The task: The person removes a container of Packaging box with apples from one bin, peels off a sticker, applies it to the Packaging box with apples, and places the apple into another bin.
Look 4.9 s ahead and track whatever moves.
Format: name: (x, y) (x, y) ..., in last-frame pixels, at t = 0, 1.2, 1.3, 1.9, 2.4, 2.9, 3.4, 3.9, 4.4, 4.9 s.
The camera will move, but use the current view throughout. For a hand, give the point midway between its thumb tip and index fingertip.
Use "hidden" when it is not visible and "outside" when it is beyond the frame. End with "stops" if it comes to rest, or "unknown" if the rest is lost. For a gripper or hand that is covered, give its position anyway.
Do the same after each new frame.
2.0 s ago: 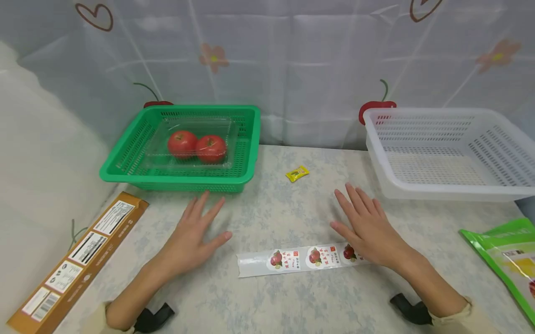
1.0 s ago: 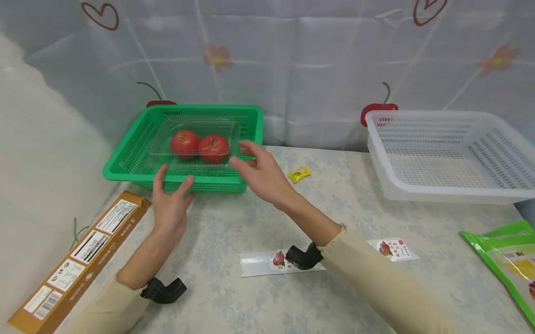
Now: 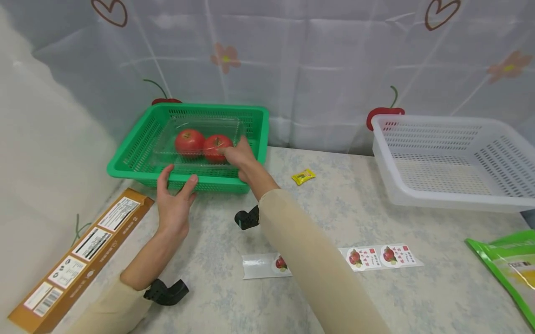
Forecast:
clear plastic box with two apples: (199, 141) (198, 142) (197, 141) (203, 133) (219, 127) (275, 148) (319, 176) (323, 201) (318, 199) (315, 192)
right hand: (234, 141) (230, 146) (230, 146) (232, 141) (262, 145) (326, 169) (374, 197) (374, 222) (366, 215) (363, 205)

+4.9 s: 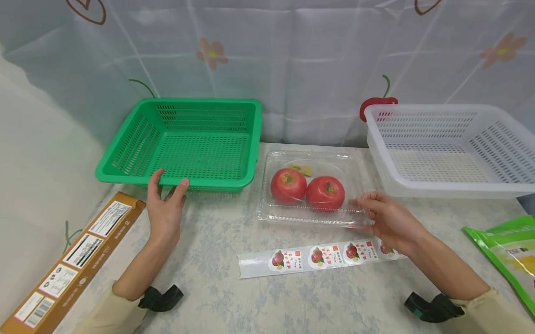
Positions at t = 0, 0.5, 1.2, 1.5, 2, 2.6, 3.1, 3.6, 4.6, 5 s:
white strip of stickers: (326, 256) (326, 256) (326, 256) (326, 256) (326, 256) (326, 256) (326, 256) (326, 256) (345, 249) (349, 252)
left hand: (177, 173) (175, 172) (199, 190) (254, 245) (262, 261) stops
right hand: (359, 198) (361, 191) (374, 220) (331, 252) (289, 254) (277, 253) (280, 257) (279, 258) (287, 257) (289, 259)

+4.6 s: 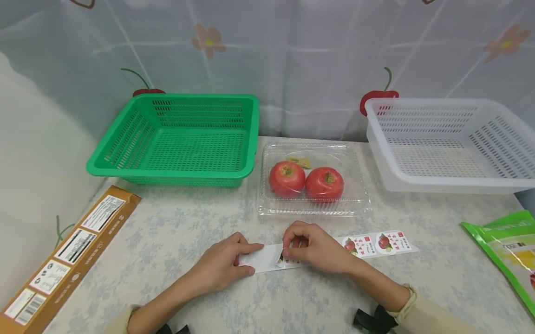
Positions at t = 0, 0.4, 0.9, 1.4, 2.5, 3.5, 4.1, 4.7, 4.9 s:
apple label sticker: (286, 257) (286, 257) (297, 256) (304, 250) (305, 172) stops
white strip of stickers: (344, 246) (349, 249) (288, 257) (325, 252) stops
left hand: (261, 258) (261, 258) (261, 259) (261, 259) (268, 229) (276, 191) stops
right hand: (285, 253) (288, 255) (300, 256) (312, 248) (317, 173) (311, 177) (308, 180) (300, 177) (301, 177)

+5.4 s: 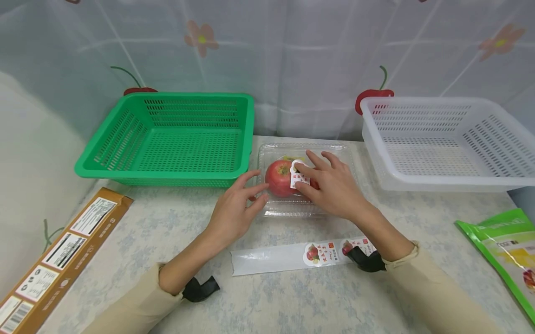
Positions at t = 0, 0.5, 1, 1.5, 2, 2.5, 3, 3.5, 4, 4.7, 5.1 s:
right hand: (299, 175) (304, 176) (305, 175) (304, 170) (308, 173) (309, 176) (311, 181) (311, 176) (310, 180) (310, 176) (303, 173)

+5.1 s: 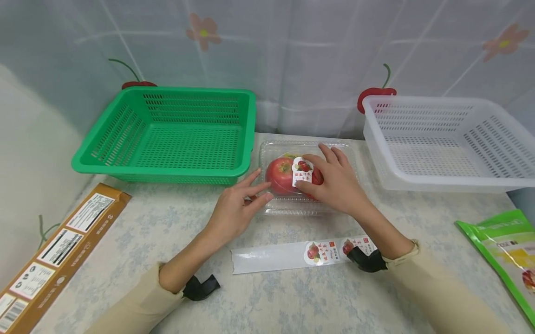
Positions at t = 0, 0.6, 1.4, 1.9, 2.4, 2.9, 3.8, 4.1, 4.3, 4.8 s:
right hand: (304, 171) (305, 170) (307, 172) (307, 172) (308, 169) (311, 177) (344, 158) (421, 159) (462, 171) (483, 171)

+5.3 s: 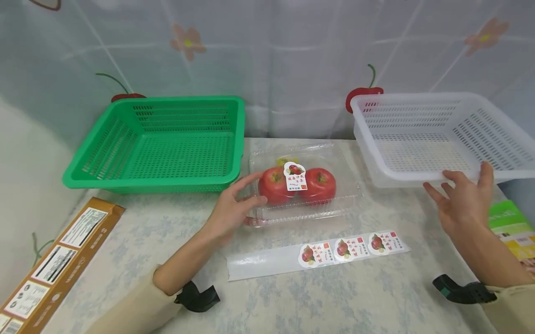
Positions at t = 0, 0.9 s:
clear plastic box with two apples: (301, 183) (333, 158)
apple label sticker: (295, 176) (325, 151)
left hand: (267, 186) (286, 164)

